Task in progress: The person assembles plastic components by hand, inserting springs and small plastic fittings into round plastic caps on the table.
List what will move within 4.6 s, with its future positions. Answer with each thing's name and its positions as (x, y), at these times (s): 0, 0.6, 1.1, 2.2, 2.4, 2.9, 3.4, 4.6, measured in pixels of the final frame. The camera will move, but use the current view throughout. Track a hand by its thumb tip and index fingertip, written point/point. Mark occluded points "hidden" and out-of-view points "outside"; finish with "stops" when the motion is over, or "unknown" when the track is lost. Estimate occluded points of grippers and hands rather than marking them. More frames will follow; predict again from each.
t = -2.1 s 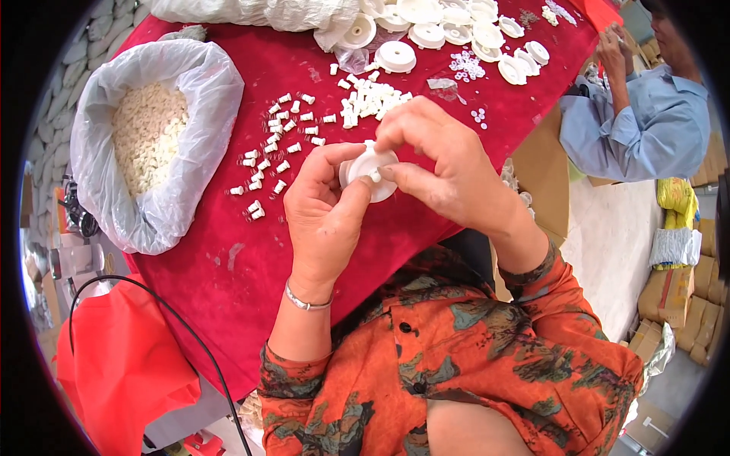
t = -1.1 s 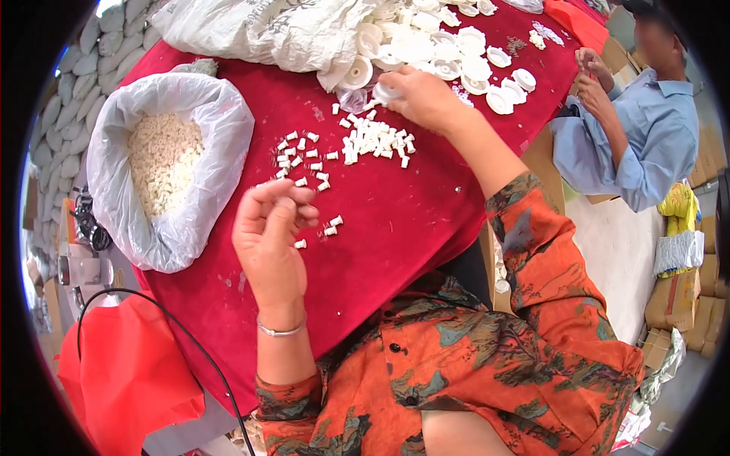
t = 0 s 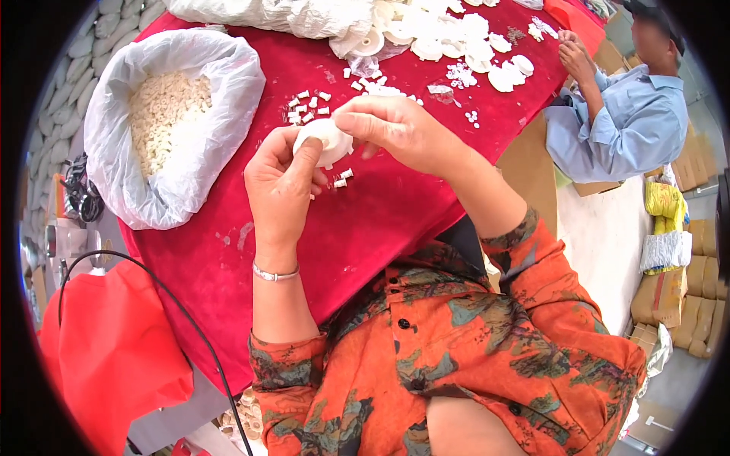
round white plastic cap: (323, 142) (306, 140) (352, 141) (370, 145) (381, 145) (376, 180) (388, 165) (364, 158)
small white pin with spring: (346, 173) (358, 165) (355, 147) hidden hidden hidden (381, 176) hidden
left hand: (317, 139)/(317, 133) (295, 143)/(293, 134) (347, 158)/(338, 136) (356, 168)/(357, 141) (356, 160)/(366, 146) (357, 181)/(362, 155) (371, 184)/(363, 145) (354, 168)/(343, 138)
right hand: (344, 135)/(333, 142) (365, 172)/(368, 167) (366, 156)/(373, 152) (370, 157)/(379, 137) (379, 159)/(386, 141) (387, 190)/(383, 175) (400, 180)/(390, 162) (456, 85)/(452, 81)

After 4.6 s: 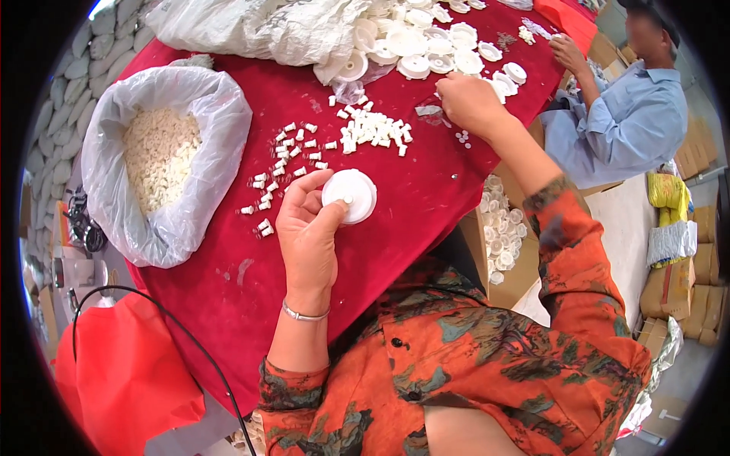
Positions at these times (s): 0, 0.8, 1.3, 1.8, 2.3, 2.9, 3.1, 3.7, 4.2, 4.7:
round white plastic cap: (349, 196) (339, 192) (339, 189) (351, 202) (529, 213) hidden hidden hidden hidden hidden
round white plastic cap: (413, 66) (413, 66) (413, 66) (413, 66) (413, 66) (407, 67) (411, 76) (274, 181) (285, 178) (330, 181)
small white pin with spring: hidden (346, 195) (347, 192) (357, 205) hidden hidden hidden hidden hidden hidden
small white pin with spring: (329, 219) (329, 219) (329, 219) (329, 219) (329, 219) (329, 219) (329, 219) (329, 219) (334, 196) (332, 185)
left hand: (341, 203)/(330, 173) (339, 196)/(325, 171) (344, 196)/(330, 167) (350, 208)/(343, 171) (332, 198)/(335, 178) (306, 197)/(308, 179) (300, 194)/(302, 178) (279, 181)/(278, 172) (285, 187)/(279, 161) (331, 194)/(321, 160)
right hand: (445, 102)/(441, 98) (360, 201)/(362, 193) (363, 202)/(365, 195) (371, 196)/(368, 177) (524, 198)/(522, 189) (407, 77)/(408, 61) (415, 86)/(406, 65) (340, 177)/(335, 176) (347, 204)/(349, 197) (340, 191)/(351, 185)

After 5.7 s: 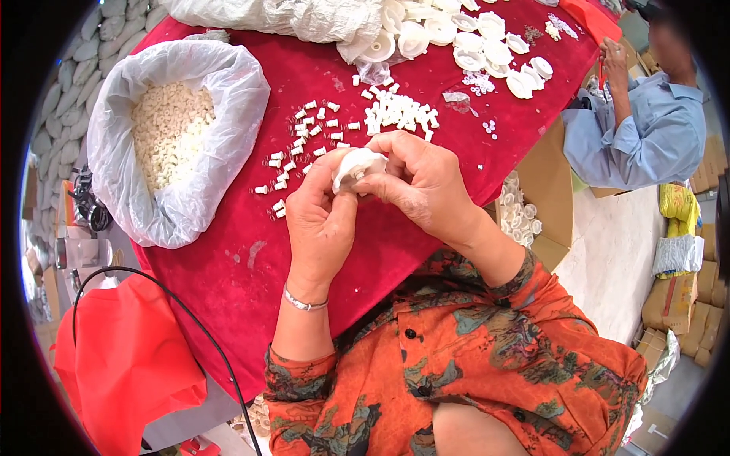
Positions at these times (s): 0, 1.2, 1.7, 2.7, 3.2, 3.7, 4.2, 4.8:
round white plastic cap: (359, 169) (365, 174) (373, 175) (378, 175) (390, 211) (384, 184) (397, 192) (373, 186)
small white pin with spring: (359, 176) hidden hidden hidden hidden (383, 192) hidden hidden
left hand: (351, 185)/(355, 151) (353, 190)/(362, 160) (361, 194)/(368, 164) (371, 190)/(379, 166) (373, 197)/(387, 170) (372, 192)/(360, 157) (387, 206)/(391, 188) (361, 192)/(366, 187)
right hand: (363, 185)/(371, 158) (365, 192)/(380, 165) (373, 185)/(384, 165) (378, 181)/(391, 164) (407, 210)/(409, 202) (397, 195)/(389, 146) (409, 191)/(393, 159) (482, 98)/(485, 97)

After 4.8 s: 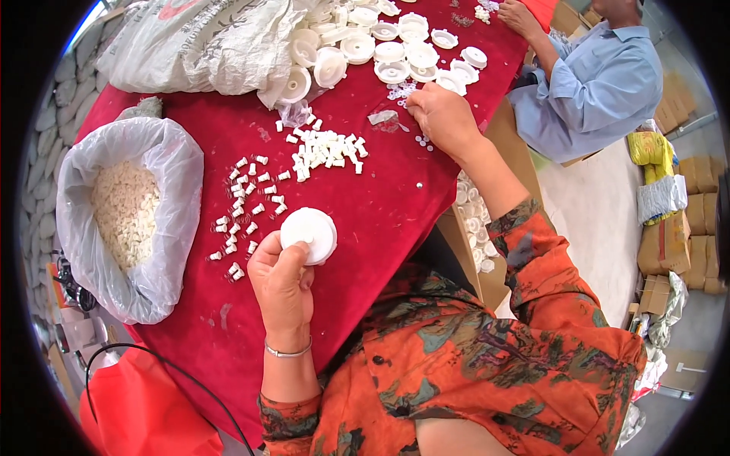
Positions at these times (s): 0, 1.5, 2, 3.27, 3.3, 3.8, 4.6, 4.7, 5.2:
round white plastic cap: (330, 68) (330, 68) (330, 68) (329, 73) (329, 72) (286, 237) (263, 220) (266, 221) (274, 220)
small white pin with spring: (283, 176) (283, 176) (283, 176) (283, 176) (283, 176) (283, 176) (285, 227) (285, 231) (282, 221)
left hand: (300, 244)/(303, 238) (303, 234)/(304, 226) (301, 240)/(302, 238) (294, 240)/(301, 232) (293, 239)/(301, 232) (277, 234)/(276, 215) (266, 232)/(255, 205) (270, 233)/(258, 205) (278, 233)/(265, 204)
right hand: (412, 108)/(414, 106) (322, 233)/(323, 225) (321, 235)/(320, 229) (332, 80)/(331, 62) (331, 79)/(331, 62) (302, 215)/(296, 207) (298, 224)/(298, 225) (298, 229)/(298, 230) (296, 226)/(304, 222)

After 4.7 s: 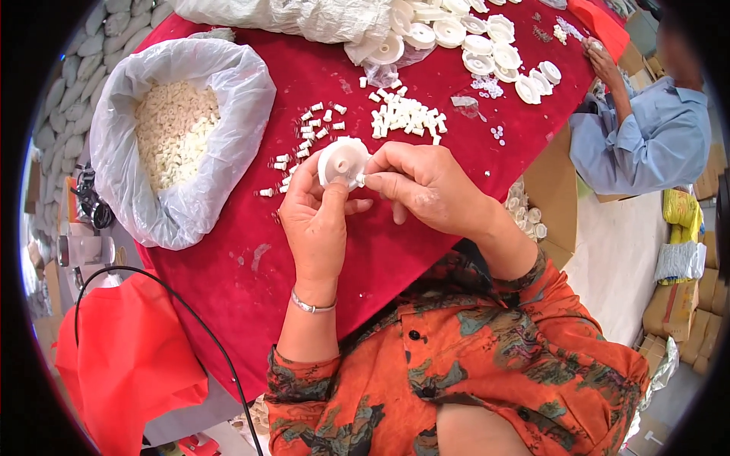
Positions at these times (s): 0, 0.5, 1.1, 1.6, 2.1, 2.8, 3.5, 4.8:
round white plastic cap: (343, 164) (353, 165) (356, 166) (367, 173) (386, 198) (381, 194) (398, 193) (375, 179)
left hand: (340, 179)/(334, 148) (350, 180)/(343, 149) (355, 184)/(352, 158) (359, 191)/(363, 163) (353, 180)/(381, 170) (367, 200)/(361, 166) (385, 209)/(374, 166) (376, 192)/(361, 156)
right hand: (375, 181)/(372, 182) (372, 177)/(380, 177) (363, 178)/(371, 170) (370, 179)/(391, 158) (389, 200)/(401, 184) (413, 191)/(399, 165) (450, 134)/(444, 118) (396, 193)/(397, 184)

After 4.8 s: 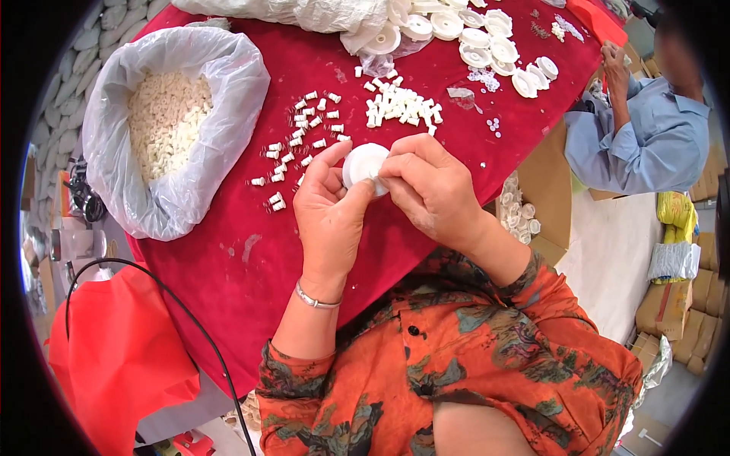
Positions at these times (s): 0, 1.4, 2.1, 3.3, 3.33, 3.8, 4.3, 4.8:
round white plastic cap: (416, 27) (416, 27) (416, 27) (326, 169) (308, 165) (268, 148) (313, 147) (345, 154)
small white pin with spring: (345, 148) (345, 148) (345, 148) (345, 148) (345, 148) (344, 150) (361, 147) (349, 157)
left hand: (368, 182)/(352, 146) (364, 184)/(359, 149) (367, 183)/(372, 164) (318, 161)/(310, 132) (302, 160)/(299, 134) (264, 161)/(253, 131) (313, 168)/(295, 129) (340, 173)/(331, 131)
right hand: (388, 183)/(389, 173) (389, 178)/(390, 164) (513, 142)/(512, 136) (358, 143)/(345, 130) (355, 137)/(344, 125) (355, 152)/(351, 144) (368, 155)/(370, 150) (359, 166)/(372, 159)

